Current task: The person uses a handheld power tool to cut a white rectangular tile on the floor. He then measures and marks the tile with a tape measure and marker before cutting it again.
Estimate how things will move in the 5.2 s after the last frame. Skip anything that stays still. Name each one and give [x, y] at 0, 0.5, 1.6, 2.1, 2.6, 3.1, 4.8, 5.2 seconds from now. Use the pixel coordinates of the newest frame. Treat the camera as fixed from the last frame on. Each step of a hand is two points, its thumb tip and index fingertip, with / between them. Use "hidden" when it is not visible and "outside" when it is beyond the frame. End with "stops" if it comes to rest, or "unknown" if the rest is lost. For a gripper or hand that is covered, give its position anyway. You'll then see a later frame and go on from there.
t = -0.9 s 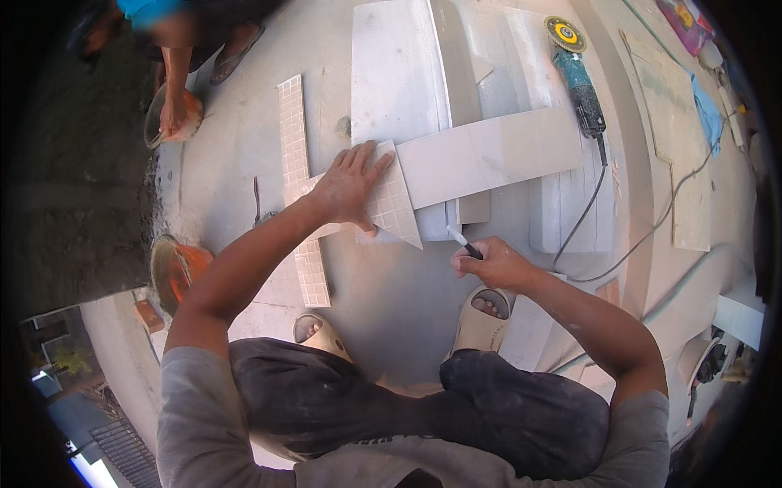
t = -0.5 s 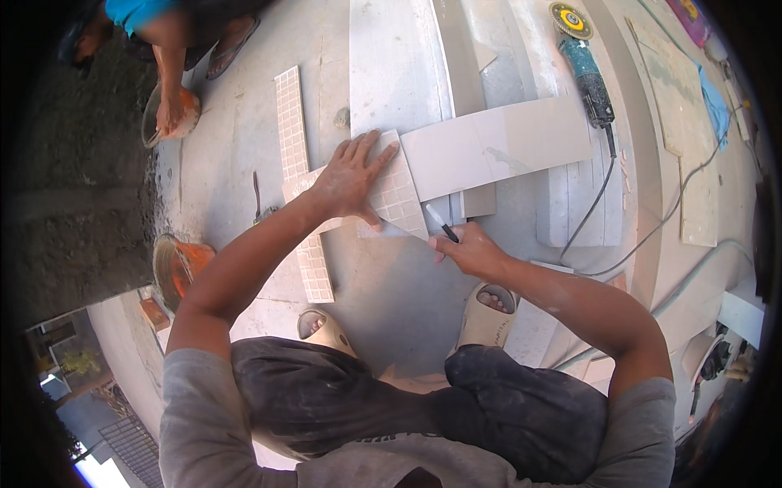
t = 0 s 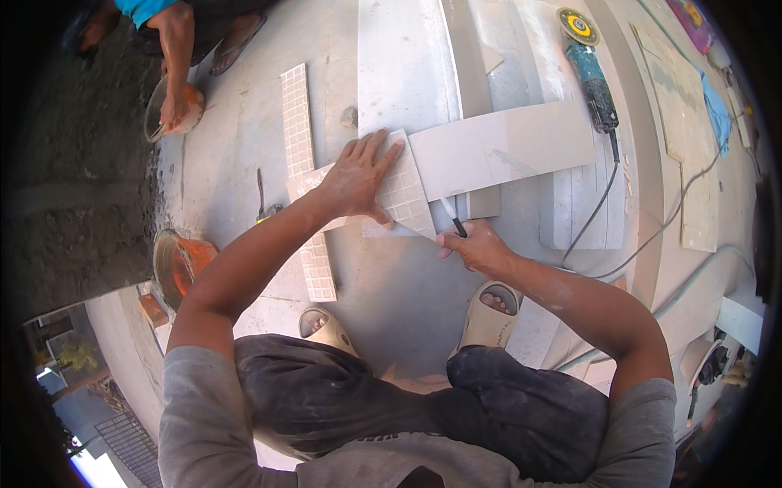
black and white marker: [455, 218] [456, 218] [462, 206] [456, 126] [443, 144] [471, 219] [470, 156] [467, 188]
small angled tile offcut with grid back: [401, 187] [403, 188] [404, 186] [403, 187] [405, 189] [406, 188] [385, 175] [385, 175]
right hand: [440, 238]/[443, 248] [441, 239]/[444, 244] [448, 218]/[452, 228] [431, 134]/[434, 130] [427, 149]/[425, 138] [450, 221]/[451, 216] [483, 124]/[486, 146] [490, 167]/[482, 183]

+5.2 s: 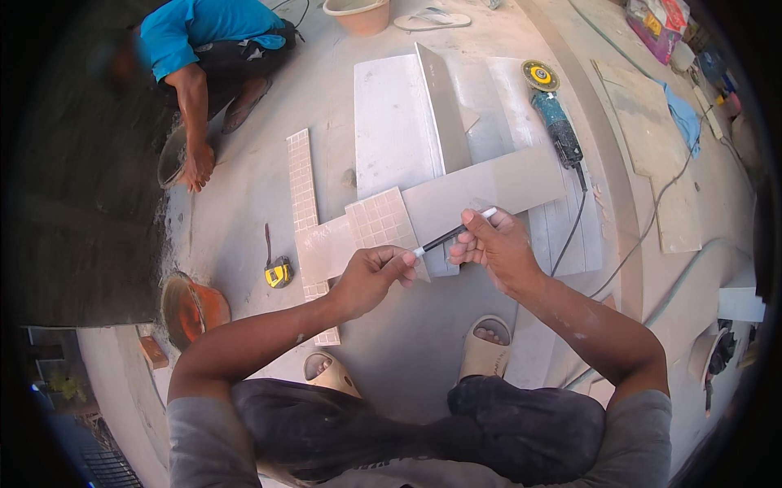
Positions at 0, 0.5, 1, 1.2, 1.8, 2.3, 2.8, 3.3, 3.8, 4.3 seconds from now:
black and white marker: [452, 233] [488, 261] [520, 287] stops
small angled tile offcut with grid back: [382, 223] [381, 240] [383, 243] [389, 241] [390, 309] [497, 234] [495, 272] [496, 261] stops
long beige rectangular tile: [440, 203] [440, 203] [439, 195] [440, 207] [457, 182] [628, 218] [611, 259] [599, 269] [584, 250] [594, 238]
long beige rectangular tile: [448, 132] [448, 132] [448, 132] [448, 132] [448, 132] [448, 132] [448, 132] [433, 138] [444, 142] [472, 144]
left hand: [415, 260]/[416, 273] [351, 263]/[360, 195] [356, 264]/[378, 195] [365, 273]/[386, 208] [367, 343]/[384, 261] [459, 259]/[495, 209] [473, 260]/[493, 216] [418, 158]/[410, 155] [433, 164]/[424, 161] [461, 168]/[455, 164]
right hand: [467, 209]/[463, 225] [471, 263]/[472, 264] [455, 231]/[424, 171] [472, 239]/[429, 179] [484, 217]/[460, 151] [619, 236]/[630, 196] [592, 306]/[620, 271] [577, 332]/[613, 293] [574, 340]/[605, 303] [583, 351]/[607, 309]

